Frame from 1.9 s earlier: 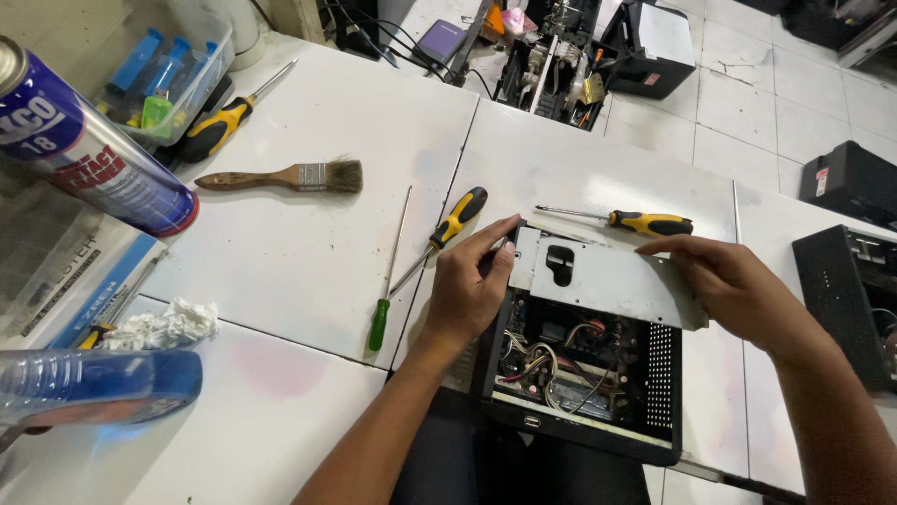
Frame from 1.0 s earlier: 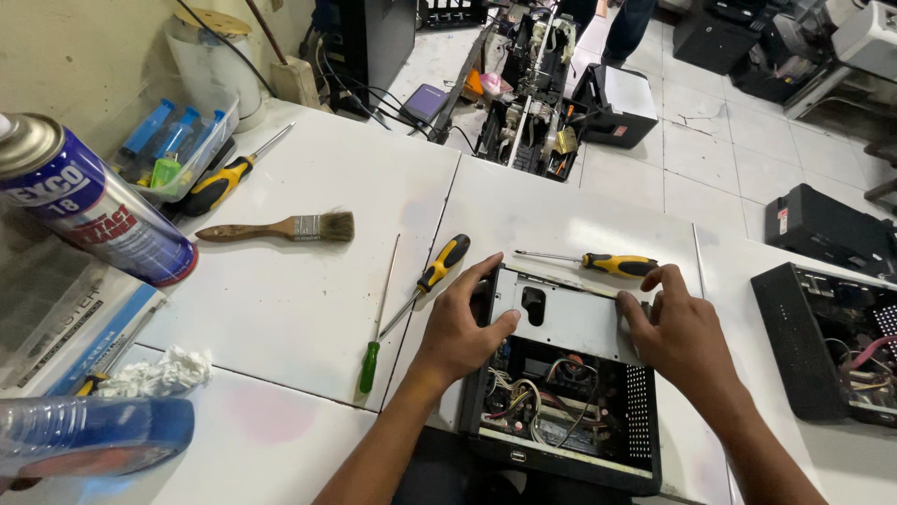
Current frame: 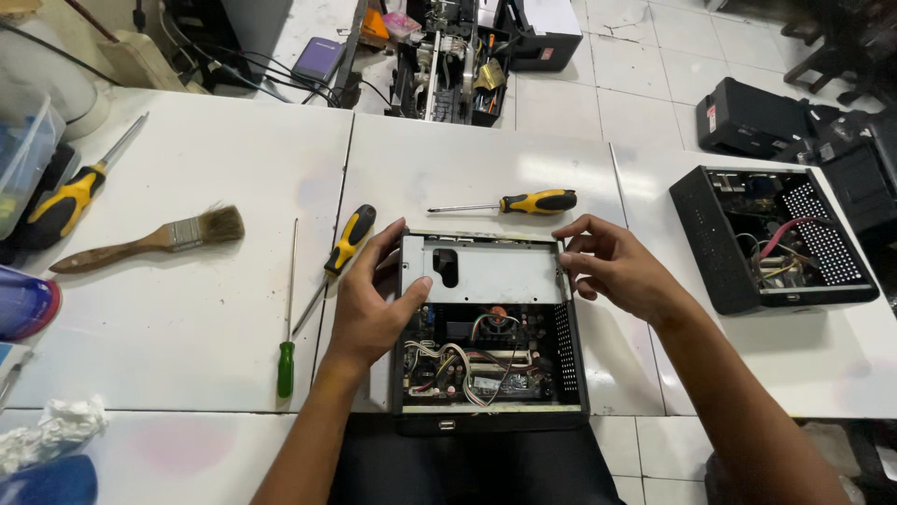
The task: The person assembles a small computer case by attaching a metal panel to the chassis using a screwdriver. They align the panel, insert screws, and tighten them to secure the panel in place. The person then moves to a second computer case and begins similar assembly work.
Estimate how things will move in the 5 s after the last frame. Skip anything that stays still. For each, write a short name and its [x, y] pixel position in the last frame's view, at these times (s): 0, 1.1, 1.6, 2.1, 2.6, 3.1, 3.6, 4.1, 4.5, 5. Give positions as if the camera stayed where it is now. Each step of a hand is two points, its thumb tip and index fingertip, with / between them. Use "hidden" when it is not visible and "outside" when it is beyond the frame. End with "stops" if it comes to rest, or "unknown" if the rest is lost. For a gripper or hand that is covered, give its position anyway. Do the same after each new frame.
silver metal panel with cutout: [484, 271] [539, 256] [555, 258] [579, 253] [608, 251] stops
left hand: [428, 277]/[402, 216] [547, 317]/[557, 261] [534, 315]/[550, 292] [536, 309]/[553, 283] [539, 311]/[556, 302] [542, 315]/[557, 308] [539, 325]/[574, 280] [536, 323]/[581, 288] [551, 325]/[564, 284] [553, 320]/[563, 288]

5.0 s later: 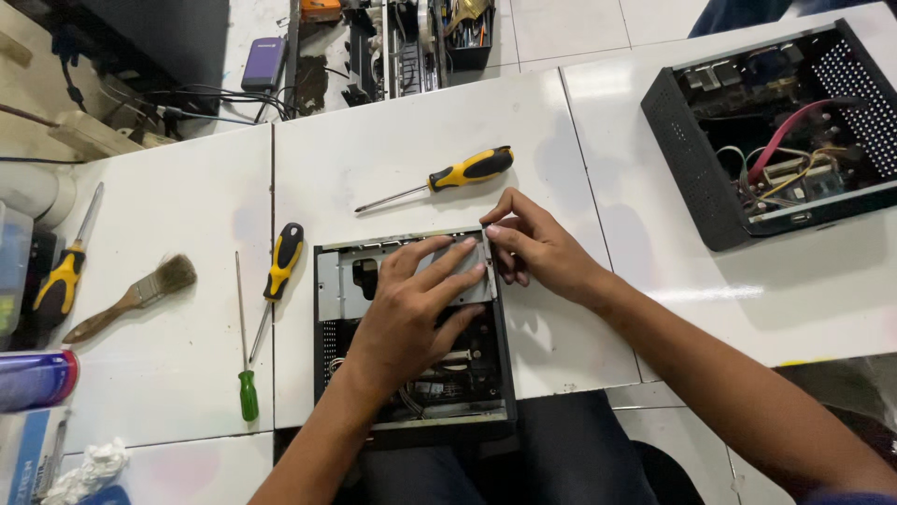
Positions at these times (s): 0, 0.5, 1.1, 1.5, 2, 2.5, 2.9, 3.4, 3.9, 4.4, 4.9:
small black open computer case: [413, 334] [413, 334] [413, 334] [413, 334] [413, 334] [413, 334] [429, 333] [548, 315] [455, 317] stops
silver metal panel with cutout: [402, 279] [405, 279] [405, 276] [405, 276] [402, 278] [429, 262] stops
yellow and black Phillips screwdriver: [442, 180] [442, 180] [442, 180] [442, 180] [442, 180] [442, 180] [480, 111] [560, 79] [552, 88] [395, 180] [372, 211]
left hand: [480, 306]/[482, 271] [471, 302]/[482, 295] [468, 303]/[476, 296] [471, 306]/[476, 298] [457, 313]/[494, 272] [442, 314]/[451, 260] [359, 315]/[333, 259] [492, 315]/[441, 254] [342, 247]/[337, 241] [306, 248]/[308, 237] [277, 239]/[283, 227]
right hand: [490, 229]/[488, 224] [493, 229]/[486, 224] [493, 227]/[486, 224] [493, 226]/[485, 222] [555, 166]/[536, 170] [515, 199]/[509, 145] [504, 134]/[507, 116] [582, 110]/[571, 116] [568, 116]/[573, 113] [412, 185]/[410, 152] [388, 216]/[393, 192]

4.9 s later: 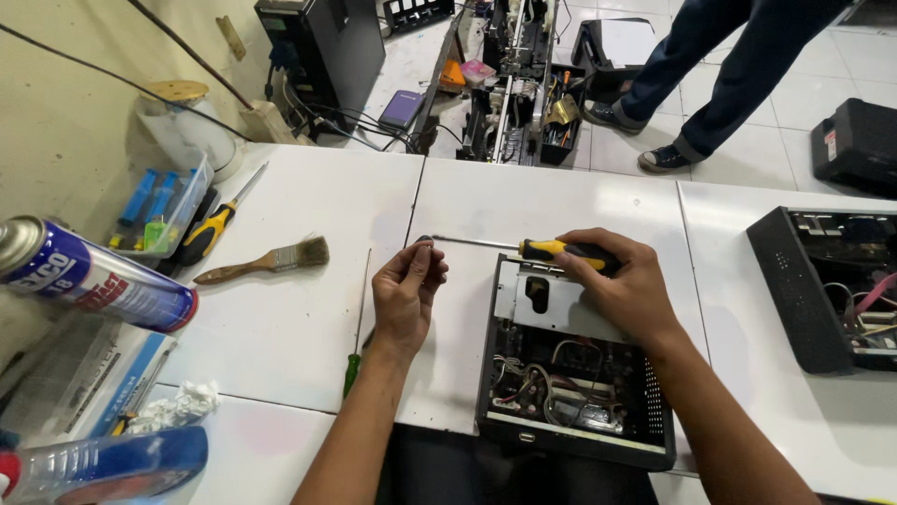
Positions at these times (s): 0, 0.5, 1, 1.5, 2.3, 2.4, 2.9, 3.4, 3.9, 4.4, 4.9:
yellow and black Phillips screwdriver: [535, 250] [532, 257] [535, 258] [580, 237] [548, 233] [541, 230] [512, 232] [517, 228] [512, 232] stops
tiny metal screw: [429, 238] [431, 248] [438, 250] [475, 257] [506, 284] [504, 284] [499, 286] hidden hidden hidden hidden
left hand: [426, 251]/[431, 243] [425, 249]/[432, 243] [433, 251]/[436, 245] [471, 259]/[472, 253] [504, 288]/[504, 281] [504, 287]/[503, 281] [498, 288]/[502, 283] [524, 271]/[510, 256] [517, 267]/[515, 263] stops
right hand: [552, 257]/[556, 240] [547, 264]/[555, 243] [561, 258]/[569, 246] [643, 215]/[622, 211] [552, 203]/[565, 188] [540, 198]/[560, 187] [487, 206]/[525, 213] [497, 186]/[557, 198] [491, 206]/[545, 187] [511, 232]/[467, 185] [504, 216]/[516, 206]

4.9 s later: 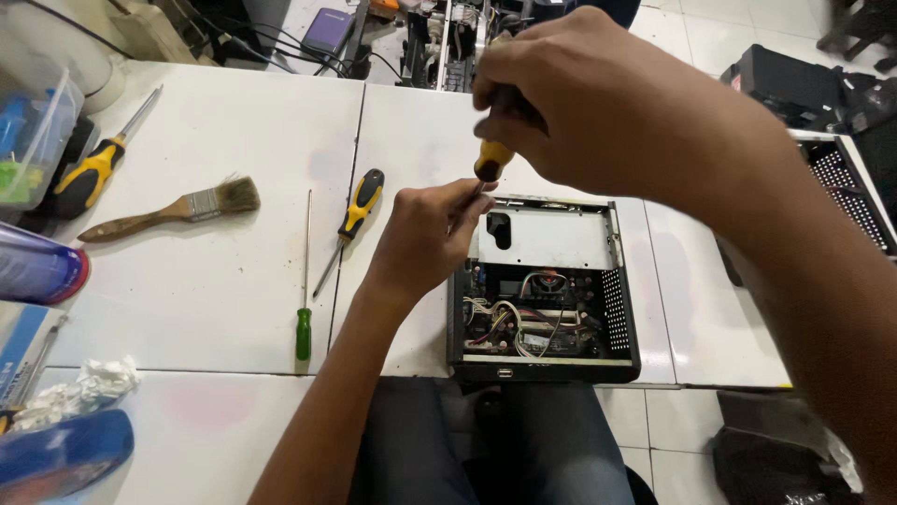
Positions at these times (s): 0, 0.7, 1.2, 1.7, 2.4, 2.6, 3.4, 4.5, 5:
yellow and black Phillips screwdriver: [492, 154] [485, 145] [502, 156] [488, 164] [486, 173] [477, 180] [510, 166] [577, 157] [573, 159]
left hand: [487, 204]/[490, 197] [487, 201]/[459, 218] [486, 200]/[473, 214] [489, 203]/[483, 208] [492, 207]/[477, 213] [491, 207]/[480, 214] [499, 204]/[481, 223] [505, 275]/[525, 189] [507, 276]/[526, 188]
right hand: [485, 129]/[497, 119] [481, 164]/[451, 91] [511, 165]/[471, 93] [501, 168]/[450, 139] [451, 124]/[518, 118] [479, 180]/[437, 142] [484, 179]/[532, 149] [600, 160]/[606, 153] [596, 162]/[603, 154]

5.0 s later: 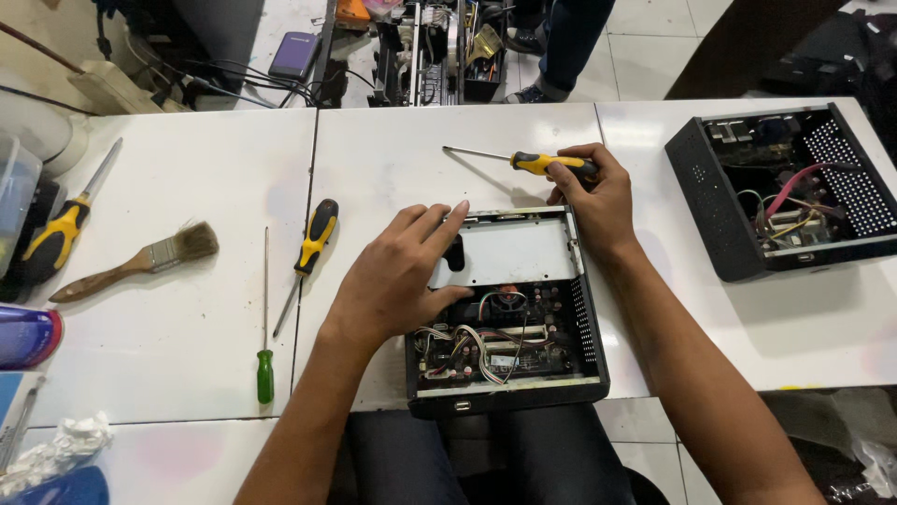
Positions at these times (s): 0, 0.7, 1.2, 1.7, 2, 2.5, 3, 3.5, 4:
silver metal panel with cutout: [502, 252] [502, 252] [484, 249] [444, 242] [441, 240] [439, 239] [438, 240] [438, 242] [432, 235]
yellow and black Phillips screwdriver: [528, 163] [526, 161] [565, 147] [565, 176] [565, 179] [587, 155] [568, 176] [593, 122] [547, 171]
left hand: [463, 296]/[469, 204] [549, 273]/[568, 228] [537, 285]/[578, 244] [504, 266]/[530, 229] [504, 260]/[522, 227] [503, 262]/[518, 232] [503, 261]/[519, 235] [501, 264]/[518, 230] [496, 256]/[512, 218]
right hand: [550, 164]/[559, 153] [546, 166]/[555, 154] [577, 149]/[593, 138] [561, 192]/[542, 150] [568, 199]/[561, 185] [582, 174]/[592, 172] [583, 178]/[588, 179] [592, 155]/[610, 158] [590, 185]/[566, 168]

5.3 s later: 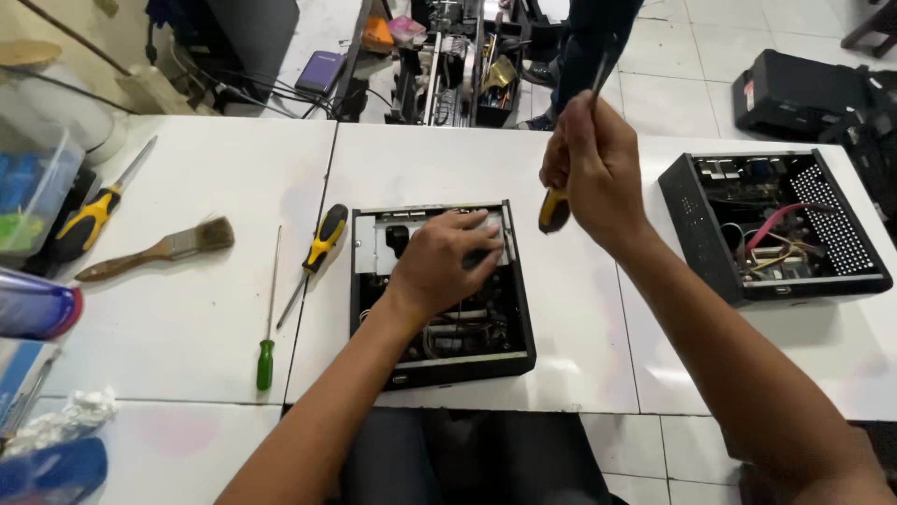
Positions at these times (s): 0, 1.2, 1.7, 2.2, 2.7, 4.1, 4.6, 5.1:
small black open computer case: [442, 295] [442, 295] [460, 287] [461, 290] [456, 292] [501, 293] [474, 282] [472, 284]
yellow and black Phillips screwdriver: [572, 161] [564, 158] [556, 204] [557, 201] [555, 199] [566, 214] stops
left hand: [500, 253]/[503, 243] [512, 262]/[513, 230] [510, 270]/[522, 235] [509, 246]/[516, 234] [503, 246]/[511, 235] [547, 355]/[539, 344] [411, 234]/[379, 220] [413, 221]/[392, 205]
right hand: [579, 98]/[559, 144] [597, 77]/[580, 117] [559, 143]/[555, 159] [559, 144]/[555, 156] [554, 149]/[553, 155] [552, 155]/[539, 167] [540, 156]/[532, 169] [532, 162]/[530, 171]

